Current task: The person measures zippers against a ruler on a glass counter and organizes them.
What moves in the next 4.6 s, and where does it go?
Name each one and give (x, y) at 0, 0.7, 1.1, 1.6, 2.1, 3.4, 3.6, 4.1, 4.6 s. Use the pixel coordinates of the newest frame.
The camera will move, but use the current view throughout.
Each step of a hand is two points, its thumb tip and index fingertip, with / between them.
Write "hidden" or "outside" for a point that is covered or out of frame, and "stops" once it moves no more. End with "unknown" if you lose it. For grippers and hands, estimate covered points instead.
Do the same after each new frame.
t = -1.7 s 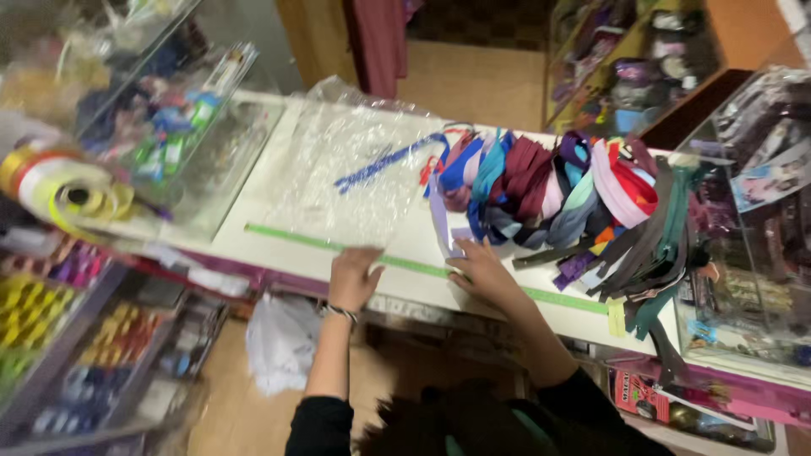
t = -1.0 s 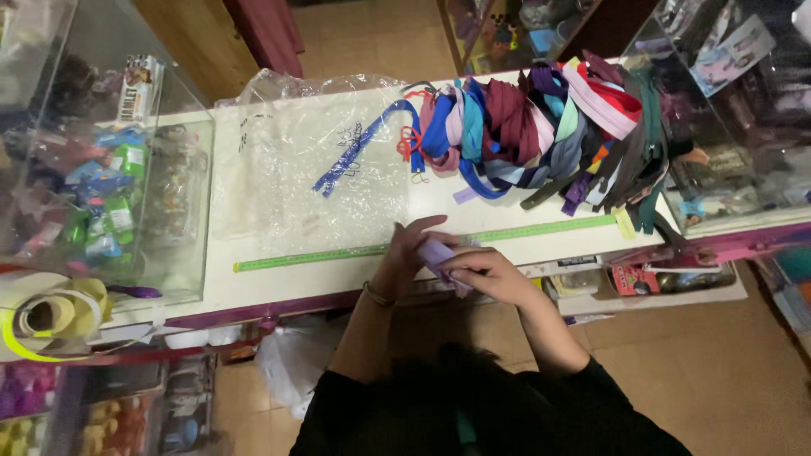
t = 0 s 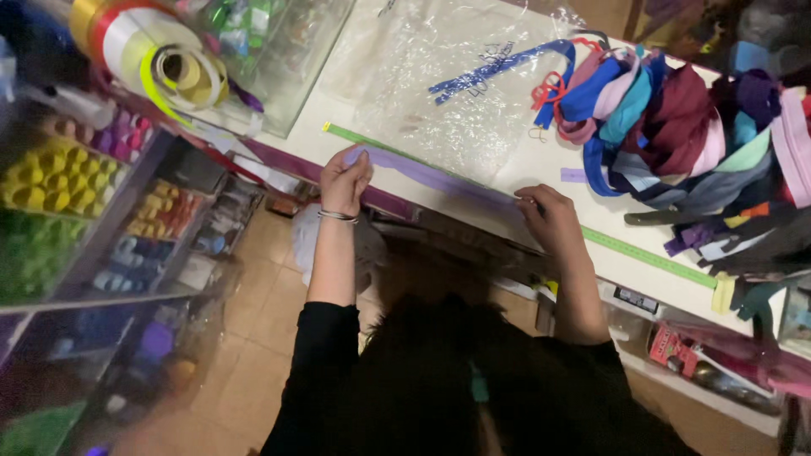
lavender zipper: (433, 179) (524, 213) (535, 213) (443, 188) (442, 182) (438, 198) (441, 197) (441, 193) (422, 184)
left hand: (364, 152)/(359, 146) (422, 188)/(407, 156) (443, 192)/(436, 172) (348, 161)/(353, 159) (375, 147)/(336, 134) (348, 169)/(345, 177) (361, 171)/(361, 166) (361, 166)/(355, 164) (321, 139)/(318, 134)
right hand: (514, 203)/(512, 195) (428, 184)/(434, 197) (436, 191)/(435, 210) (489, 202)/(486, 217) (531, 202)/(530, 211) (530, 227)/(536, 215) (539, 225)/(542, 222) (547, 232)/(546, 232) (529, 243)/(523, 235)

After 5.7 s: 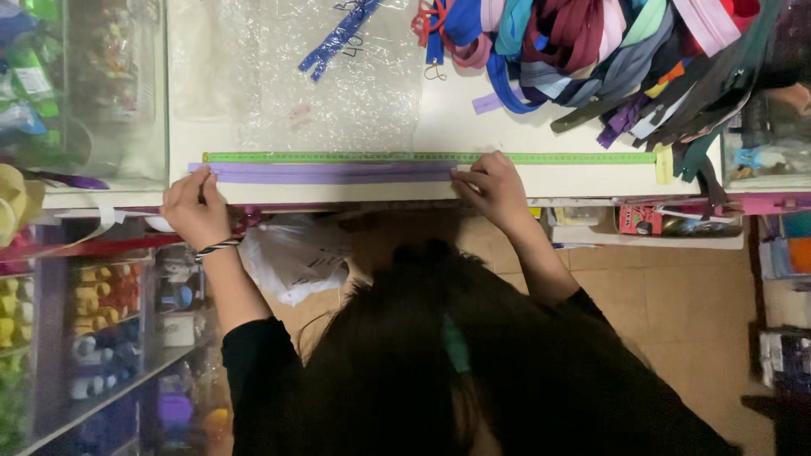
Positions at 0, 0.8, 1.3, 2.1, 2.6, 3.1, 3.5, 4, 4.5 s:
lavender zipper: (327, 172) (380, 155) (454, 133) (402, 152) (327, 84) outside outside stops
royal blue zipper: (345, 30) (345, 30) (345, 30) (345, 30) (345, 30) (345, 30) (345, 30) outside outside
clear plastic bag with writing: (329, 76) (329, 76) (329, 76) (358, 34) (366, 62) (321, 5) (297, 51) (283, 54) (283, 54)
left hand: (214, 173)/(208, 168) (326, 179)/(326, 178) (314, 151)/(321, 138) (372, 121)/(375, 121) (439, 169)/(445, 172) (393, 156)/(394, 154) (223, 142)/(239, 130) (352, 125)/(337, 108) (307, 75)/(289, 61)
right hand: (454, 182)/(454, 178) (385, 193)/(388, 193) (447, 159)/(451, 156) (397, 172)/(399, 164) (320, 52)/(325, 54) outside (337, 191)/(312, 188) outside outside

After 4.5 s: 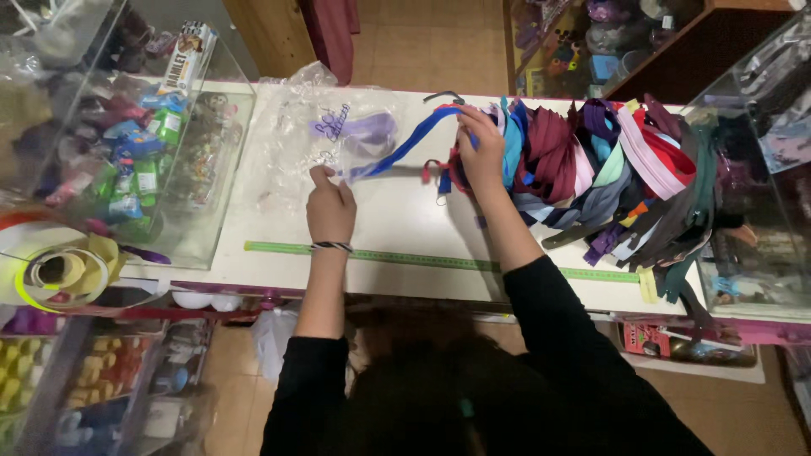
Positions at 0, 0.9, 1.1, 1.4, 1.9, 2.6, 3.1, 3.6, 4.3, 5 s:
royal blue zipper: (412, 141) (470, 221) (411, 230) (370, 278) (379, 283) (297, 298) (330, 268) (315, 262) (329, 262) (331, 267)
left hand: (345, 189)/(334, 179) (410, 236)/(414, 219) (362, 260)/(341, 233) (294, 272)/(292, 266) (305, 270)/(306, 265) (288, 275)/(290, 271) (230, 253)/(232, 252) (348, 269)/(343, 257) (348, 263)/(343, 262) (249, 254)/(246, 258)
right hand: (459, 129)/(455, 117) (502, 214)/(522, 199) (497, 221)/(494, 223) (462, 253)/(458, 267) (316, 284)/(317, 279) (307, 289)/(314, 299) (406, 270)/(419, 279) (369, 277)/(368, 268) (381, 277)/(370, 269) (430, 282)/(428, 278)

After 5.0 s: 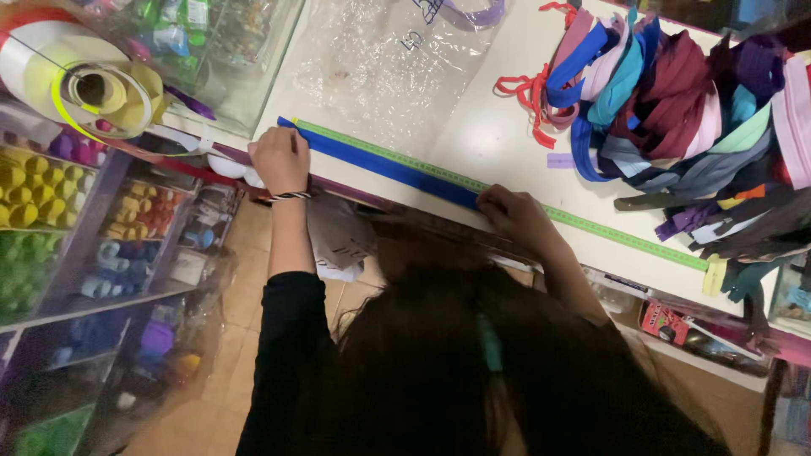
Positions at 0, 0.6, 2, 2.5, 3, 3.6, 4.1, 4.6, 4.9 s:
royal blue zipper: (383, 166) (397, 172) (406, 175) (404, 173) (398, 171) (390, 170) (389, 167) (402, 174) (413, 175)
left hand: (294, 131)/(291, 133) (297, 139)/(292, 137) (292, 136)/(291, 132) (288, 138)/(290, 130) (276, 140)/(283, 128) (278, 137)/(261, 131) (285, 132)/(266, 124) (287, 139)/(288, 129) (291, 138)/(294, 131)
right hand: (482, 210)/(480, 205) (517, 219)/(516, 214) (537, 221)/(539, 220) (533, 222)/(537, 215) (528, 222)/(530, 212) (512, 221)/(511, 211) (514, 215)/(514, 208) (526, 222)/(527, 215) (533, 219)/(533, 215)

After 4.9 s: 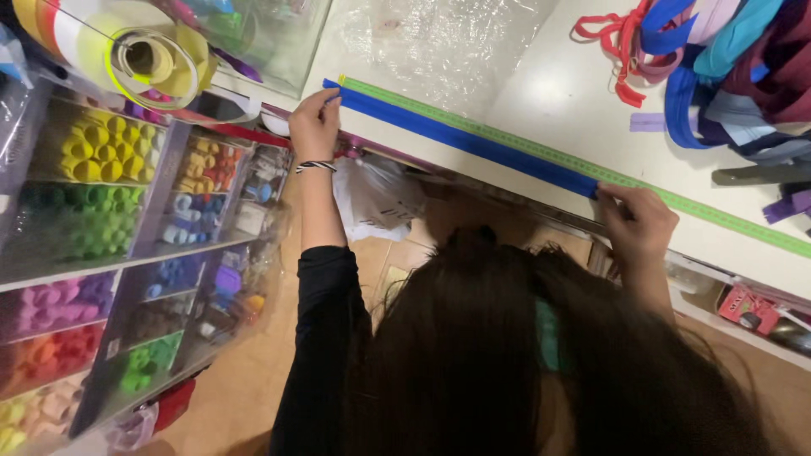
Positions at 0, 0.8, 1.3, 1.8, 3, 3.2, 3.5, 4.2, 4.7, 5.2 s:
royal blue zipper: (463, 139) (506, 138) (525, 143) (525, 148) (486, 147) (474, 151) (471, 141) (529, 212) (618, 155) (611, 165)
clear plastic bag with writing: (437, 51) (437, 51) (437, 51) (437, 51) (437, 51) (437, 51) (437, 51) (437, 51) (437, 51) outside
left hand: (333, 98)/(336, 90) (345, 102)/(344, 95) (337, 105)/(338, 94) (344, 106)/(341, 95) (378, 121)/(358, 102) (392, 137)/(387, 121) (402, 136)/(400, 137) (515, 183)/(518, 178) (449, 103)/(468, 82) (408, 65)/(409, 66)
right hand: (600, 193)/(601, 188) (615, 194)/(620, 193) (616, 199)/(626, 201) (606, 205)/(624, 197) (591, 185)/(606, 174) (541, 189)/(550, 173) (533, 179)/(538, 172) (528, 173)/(527, 171) (575, 148)/(580, 138) (581, 159)/(597, 155)

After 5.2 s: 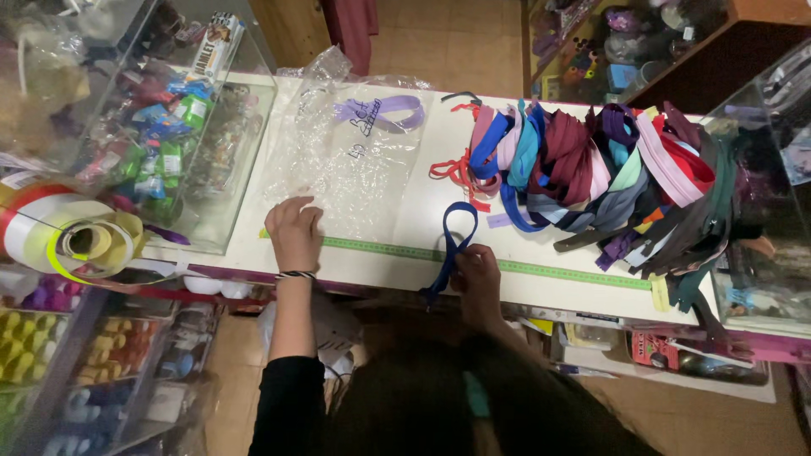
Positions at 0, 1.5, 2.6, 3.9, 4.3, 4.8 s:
royal blue zipper: (452, 247) (403, 181) (393, 119) stops
clear plastic bag with writing: (348, 162) (401, 173) (403, 176) (396, 163) stops
second royal blue zipper: (513, 209) (513, 209) (513, 209) (513, 209) (512, 215) (469, 217)
left hand: (316, 214)/(317, 215) (431, 238)/(433, 239) (323, 201)/(298, 185) (403, 223)/(403, 206) (419, 233)/(425, 223) (473, 231)/(483, 221)
right hand: (459, 255)/(469, 250) (406, 180)/(408, 173) (375, 187)/(397, 156) (526, 241)/(519, 230) (525, 238)/(516, 236) (479, 230)/(475, 231)

